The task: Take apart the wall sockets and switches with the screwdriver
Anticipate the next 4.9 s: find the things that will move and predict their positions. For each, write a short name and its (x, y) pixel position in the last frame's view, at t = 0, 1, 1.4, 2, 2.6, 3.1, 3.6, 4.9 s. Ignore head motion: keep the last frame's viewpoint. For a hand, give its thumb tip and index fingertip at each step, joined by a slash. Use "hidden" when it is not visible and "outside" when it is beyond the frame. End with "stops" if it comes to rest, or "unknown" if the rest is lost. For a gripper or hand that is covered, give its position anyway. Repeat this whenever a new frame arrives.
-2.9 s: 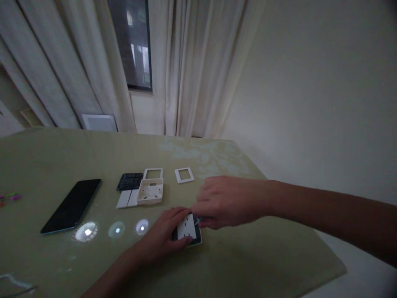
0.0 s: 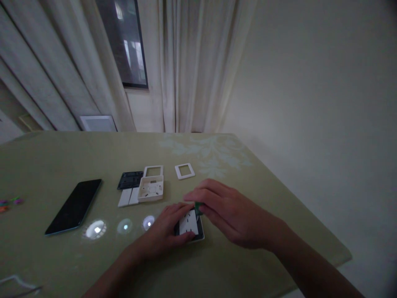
green-handled screwdriver: (198, 208) (211, 197) (212, 197) (209, 195) (182, 191) (180, 192) (177, 196) (180, 191)
left hand: (192, 233)/(196, 208) (190, 236)/(195, 207) (190, 236)/(195, 207) (190, 235)/(195, 206) (192, 234)/(192, 214) (192, 234)/(194, 213) (190, 232)/(195, 217) unknown
right hand: (197, 210)/(186, 202) (221, 201)/(217, 180) (213, 201)/(217, 181) (217, 196)/(216, 177) (183, 193)/(178, 176) (182, 193)/(174, 177) (173, 209)/(171, 186) (179, 199)/(172, 182)

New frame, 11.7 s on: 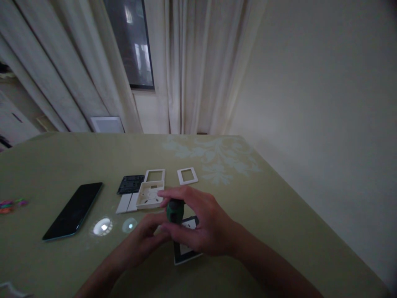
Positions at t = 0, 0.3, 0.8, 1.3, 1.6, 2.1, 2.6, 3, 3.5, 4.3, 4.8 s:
green-handled screwdriver: (175, 213) (176, 214) (178, 213) (173, 212) (173, 211) (182, 200) (194, 191) (193, 193) (192, 192) (193, 198) (195, 199)
white socket back box: (188, 259) (186, 262) (186, 263) (186, 261) (185, 260) (196, 254) (199, 242) stops
left hand: (179, 231)/(179, 230) (182, 232)/(179, 231) (183, 230)/(180, 233) (182, 230)/(175, 233) (183, 231)/(176, 233) (187, 252)/(185, 217) (180, 253)/(191, 218) (179, 253)/(190, 220) (181, 258)/(193, 227) (179, 260)/(190, 222) (179, 258)/(187, 216)
right hand: (161, 233)/(156, 197) (161, 233)/(155, 197) (162, 231)/(155, 196) (160, 233)/(156, 193) (163, 230)/(158, 193) (176, 214)/(175, 181) (184, 198)/(186, 174) (183, 199)/(184, 176) (182, 200)/(183, 176) (188, 205)/(180, 180) (189, 206)/(182, 179)

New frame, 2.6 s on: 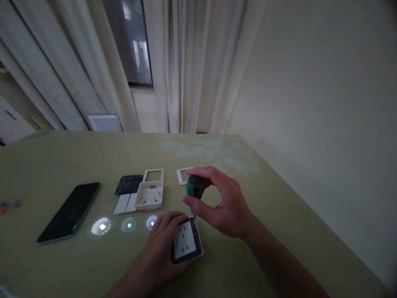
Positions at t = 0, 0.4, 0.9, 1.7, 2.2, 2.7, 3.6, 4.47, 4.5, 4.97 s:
green-handled screwdriver: (194, 193) (194, 194) (193, 194) (193, 200) (195, 201) (195, 203) (191, 216) (193, 205) (193, 205) (188, 225)
left hand: (180, 255)/(190, 219) (179, 255)/(190, 221) (180, 260)/(193, 228) (178, 262)/(190, 223) (178, 260)/(187, 217) (179, 256)/(187, 218) (182, 255)/(189, 222) (182, 255)/(189, 217) (182, 254)/(189, 217) (183, 253)/(189, 221)
right hand: (184, 200)/(186, 175) (184, 201)/(185, 177) (182, 202)/(183, 177) (188, 207)/(180, 181) (190, 209)/(182, 181) (192, 210)/(181, 184) (182, 233)/(177, 212) (185, 215)/(181, 195) (184, 217)/(182, 197) (170, 244)/(181, 223)

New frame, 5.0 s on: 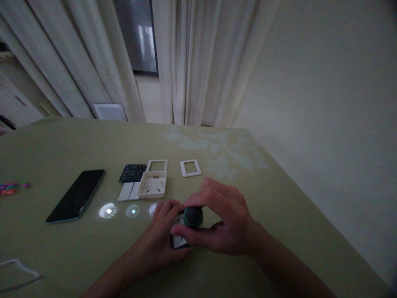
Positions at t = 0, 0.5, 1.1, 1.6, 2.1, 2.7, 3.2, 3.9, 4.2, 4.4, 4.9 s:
green-handled screwdriver: (192, 218) (192, 220) (202, 200) (203, 210) (198, 205) (199, 201) (198, 198) (192, 205) (202, 204) (216, 197) (218, 194)
white socket panel with dark rim: (182, 232) (182, 232) (185, 231) (184, 229) (185, 230) (185, 228) (186, 228) (184, 226) (183, 227) (183, 225) (180, 215)
left hand: (184, 242)/(191, 212) (183, 240)/(189, 212) (184, 243)/(190, 213) (184, 243)/(191, 210) (185, 243)/(191, 208) (184, 240)/(191, 208) (185, 241)/(190, 209) (182, 245)/(186, 209) (180, 244)/(187, 210) (181, 244)/(186, 210) (186, 231)/(183, 195)
right hand: (174, 235)/(185, 215) (173, 240)/(189, 220) (186, 208)/(198, 196) (199, 208)/(185, 196) (192, 216)/(182, 188) (192, 211)/(176, 183) (188, 212)/(182, 185) (196, 209)/(180, 186) (209, 194)/(203, 168) (223, 178)/(227, 154) (223, 187)/(231, 186)

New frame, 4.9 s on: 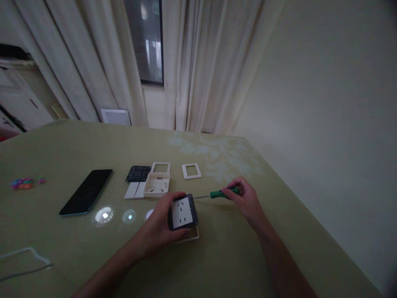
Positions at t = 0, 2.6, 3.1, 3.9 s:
green-handled screwdriver: (218, 195) (212, 201) stops
white socket panel with dark rim: (182, 213) (233, 184) (234, 182) (218, 197)
white socket back box: (189, 233) (189, 233) (189, 233) (190, 224)
left hand: (187, 228)/(185, 195) (206, 167)/(203, 166) (203, 168)/(201, 162) (193, 229)/(197, 204)
right hand: (222, 189)/(229, 189) (235, 185)/(227, 178) (245, 178)/(228, 177) (221, 190)/(215, 189)

